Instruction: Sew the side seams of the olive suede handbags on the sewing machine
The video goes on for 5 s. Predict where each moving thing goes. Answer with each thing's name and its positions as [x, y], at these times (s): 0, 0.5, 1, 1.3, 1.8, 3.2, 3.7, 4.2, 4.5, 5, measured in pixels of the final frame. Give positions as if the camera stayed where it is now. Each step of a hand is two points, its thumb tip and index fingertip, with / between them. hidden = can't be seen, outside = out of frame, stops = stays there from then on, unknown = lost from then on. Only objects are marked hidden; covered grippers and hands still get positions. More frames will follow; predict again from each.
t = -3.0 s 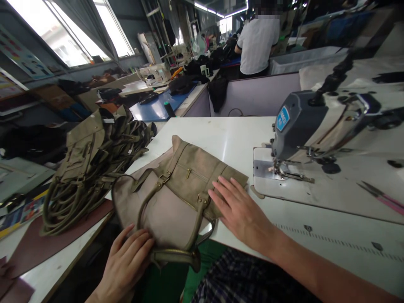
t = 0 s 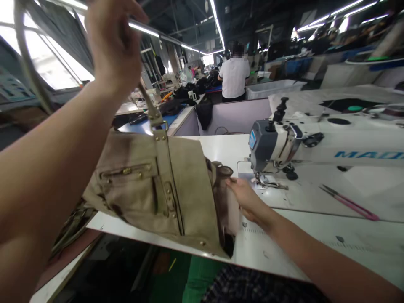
olive suede handbag: [159, 189] [194, 187] [192, 198] [176, 227] [178, 223] [181, 223] [181, 223] [192, 209] [205, 194] [205, 194]
right hand: [222, 177]/[218, 184] [231, 201]/[231, 196] [234, 205]/[233, 196] [234, 203]/[234, 191] [252, 247]/[239, 240] [249, 247]/[238, 246] [255, 259]/[239, 246] [262, 222]/[249, 222] [273, 226]/[255, 222] [274, 230]/[257, 224]

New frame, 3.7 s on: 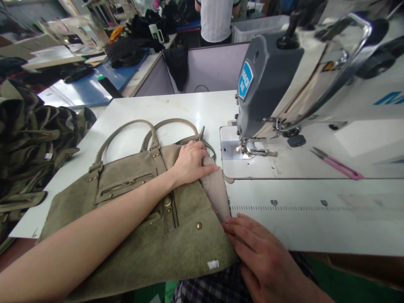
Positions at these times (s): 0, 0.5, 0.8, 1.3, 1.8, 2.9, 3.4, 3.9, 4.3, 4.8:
olive suede handbag: [140, 221] [158, 197] [175, 174] [174, 175] [174, 176] [155, 215] [168, 233] [163, 235] [164, 223] [165, 228]
left hand: [216, 168]/[204, 165] [220, 146]/[212, 143] [236, 144]/[236, 138] [236, 145]/[236, 142] [235, 145]/[235, 141] unknown
right hand: [239, 246]/[219, 234] [247, 202]/[232, 202] [262, 206]/[239, 202] [262, 210]/[241, 204] [263, 210]/[241, 203] [260, 200]/[238, 187] [267, 241]/[245, 227] [254, 234]/[234, 225] [264, 239]/[241, 230] [272, 243]/[246, 234]

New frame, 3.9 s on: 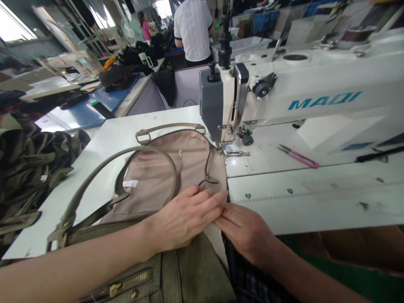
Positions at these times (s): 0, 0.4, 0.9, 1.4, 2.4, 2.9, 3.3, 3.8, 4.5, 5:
olive suede handbag: [145, 231] [147, 222] [149, 226] [160, 201] [163, 198] [163, 206] [164, 203] [167, 198] [156, 180] [163, 194]
left hand: [207, 218]/[223, 207] [195, 200]/[216, 186] [203, 206]/[225, 196] [199, 180]/[222, 176] [203, 220]/[200, 230] [206, 193]/[215, 171] [204, 185]/[219, 177] [211, 183]/[223, 169] [208, 169]/[210, 170] [219, 191]/[222, 181]
right hand: [223, 222]/[209, 218] [231, 226]/[216, 222] [238, 228]/[220, 225] [236, 209]/[220, 204] [229, 186]/[216, 186] [232, 212]/[218, 210] [236, 210]/[217, 209] [244, 201]/[222, 200] [230, 179]/[217, 179] [223, 184]/[218, 191]

